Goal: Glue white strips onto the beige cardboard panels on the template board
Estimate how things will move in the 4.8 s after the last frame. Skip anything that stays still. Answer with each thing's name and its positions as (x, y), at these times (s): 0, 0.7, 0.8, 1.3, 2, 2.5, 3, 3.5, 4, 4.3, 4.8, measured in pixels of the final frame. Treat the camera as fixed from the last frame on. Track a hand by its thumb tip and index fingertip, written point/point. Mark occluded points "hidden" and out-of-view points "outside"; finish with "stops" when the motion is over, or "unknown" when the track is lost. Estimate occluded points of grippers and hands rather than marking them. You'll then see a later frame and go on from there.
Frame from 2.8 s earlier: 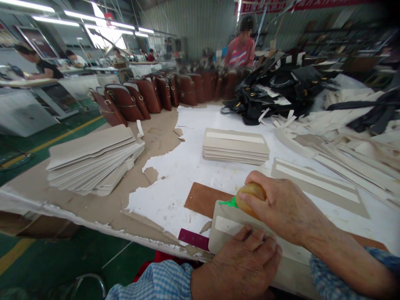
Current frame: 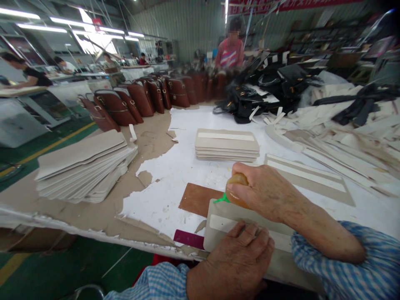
amber glue bottle with green nozzle: (237, 189) (251, 191) (251, 191) (262, 192) (276, 195) (285, 197) (298, 200) (306, 203) (314, 206) (324, 208) (345, 215)
right hand: (237, 182)/(238, 186) (250, 184)/(253, 187) (250, 183)/(253, 188) (256, 185)/(261, 189) (269, 187)/(274, 193) (281, 190)/(283, 195) (292, 191)/(296, 199) (297, 195)/(300, 201) (305, 196)/(309, 202) (314, 197)/(316, 203) (333, 202)/(336, 211)

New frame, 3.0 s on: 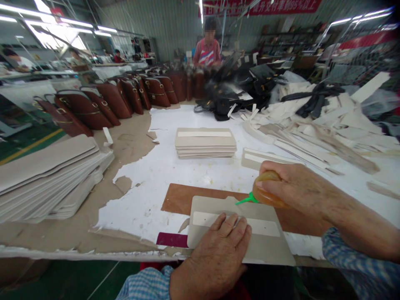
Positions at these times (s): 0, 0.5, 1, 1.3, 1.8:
amber glue bottle with green nozzle: (267, 188) (274, 190) (281, 191) (288, 192) (304, 196)
right hand: (262, 181)/(266, 187) (267, 184)/(270, 189) (273, 184)/(277, 188) (280, 184)/(282, 189) (295, 186)/(298, 193)

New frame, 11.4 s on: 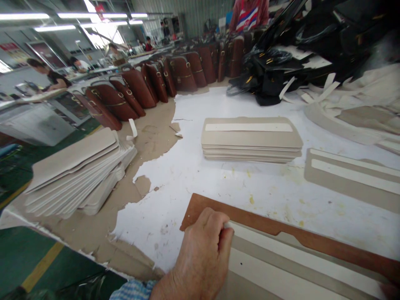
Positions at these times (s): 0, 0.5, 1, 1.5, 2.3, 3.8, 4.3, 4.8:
beige cardboard panel: (292, 271) (296, 286) (294, 283) (294, 283) (295, 283) (297, 287) (295, 282) (297, 291)
narrow white strip: (292, 254) (291, 249) (289, 246) (288, 245) (288, 244) (294, 251) stops
left hand: (224, 228)/(230, 229) (227, 226)/(231, 233) (227, 227)/(228, 231) (229, 226)/(228, 228) (229, 228)/(227, 229) outside/(272, 248) (277, 270)/(267, 245) (281, 271)/(258, 251)

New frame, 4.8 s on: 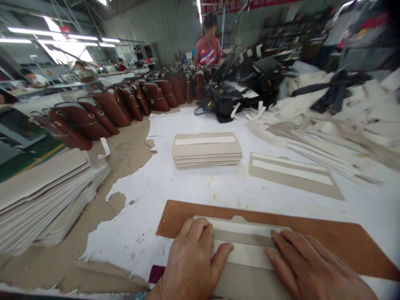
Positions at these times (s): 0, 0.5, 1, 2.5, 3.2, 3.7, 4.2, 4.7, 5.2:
beige cardboard panel: (244, 257) (226, 239) (240, 227) (266, 172) stops
narrow white strip: (241, 228) (267, 248) (316, 235) (301, 164) stops
beige cardboard panel: (206, 143) (206, 143) (206, 143) (206, 143) (197, 146) (199, 145) stops
left hand: (230, 242)/(218, 235) (194, 252)/(192, 224) unknown
right hand: (279, 260)/(270, 247) (301, 271)/(297, 240) (336, 246)/(329, 219) (277, 167)/(268, 163) (209, 156)/(211, 156) (208, 153)/(210, 153) unknown

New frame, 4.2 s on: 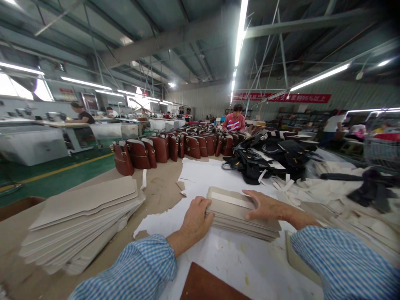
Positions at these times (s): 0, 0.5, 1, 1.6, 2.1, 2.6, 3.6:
beige cardboard panel: (238, 204) (236, 204) (236, 206) (235, 205) (235, 204) (233, 202) outside
left hand: (211, 214)/(211, 204) (211, 215)/(211, 203) (214, 213)/(212, 203) (213, 211)/(211, 204) (211, 211)/(211, 208) (212, 211)/(211, 207) outside

